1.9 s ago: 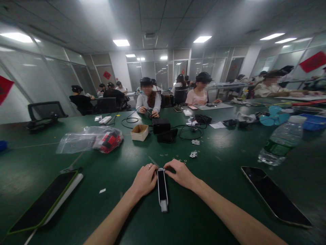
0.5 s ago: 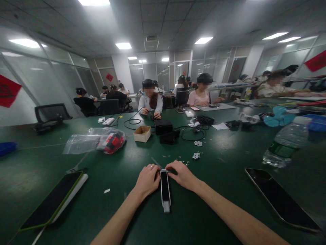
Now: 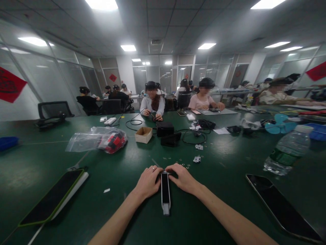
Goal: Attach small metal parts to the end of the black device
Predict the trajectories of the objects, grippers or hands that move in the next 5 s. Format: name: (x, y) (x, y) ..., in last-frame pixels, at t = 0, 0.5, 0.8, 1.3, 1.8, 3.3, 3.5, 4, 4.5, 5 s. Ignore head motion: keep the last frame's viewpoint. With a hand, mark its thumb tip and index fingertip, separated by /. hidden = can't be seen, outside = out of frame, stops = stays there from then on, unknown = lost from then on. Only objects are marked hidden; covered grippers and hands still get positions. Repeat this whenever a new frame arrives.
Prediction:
right hand: (169, 177)/(165, 172) (170, 175)/(164, 172) (169, 175)/(165, 174) (169, 176)/(166, 171) (197, 161)/(195, 161) (176, 171)/(175, 171) (173, 173)/(170, 173) stops

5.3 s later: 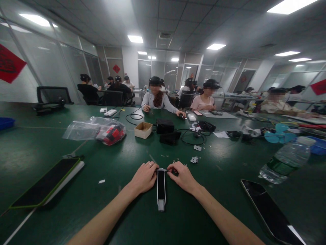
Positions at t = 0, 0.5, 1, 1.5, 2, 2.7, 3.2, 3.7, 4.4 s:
right hand: (169, 172)/(167, 171) (168, 172)/(166, 171) (168, 173)/(167, 172) (166, 173)/(166, 171) (166, 173)/(165, 170) (166, 173)/(165, 170) (166, 173)/(165, 171) (166, 174)/(165, 170) (189, 165)/(185, 165)

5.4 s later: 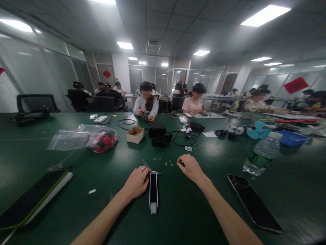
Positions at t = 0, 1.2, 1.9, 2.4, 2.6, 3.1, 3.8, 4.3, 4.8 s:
small metal nut: (178, 163) (160, 173) stops
right hand: (179, 163)/(179, 164) (162, 172)/(160, 174) (162, 172)/(159, 174) (162, 172)/(159, 173) (162, 173)/(159, 173) (160, 175)/(158, 174) stops

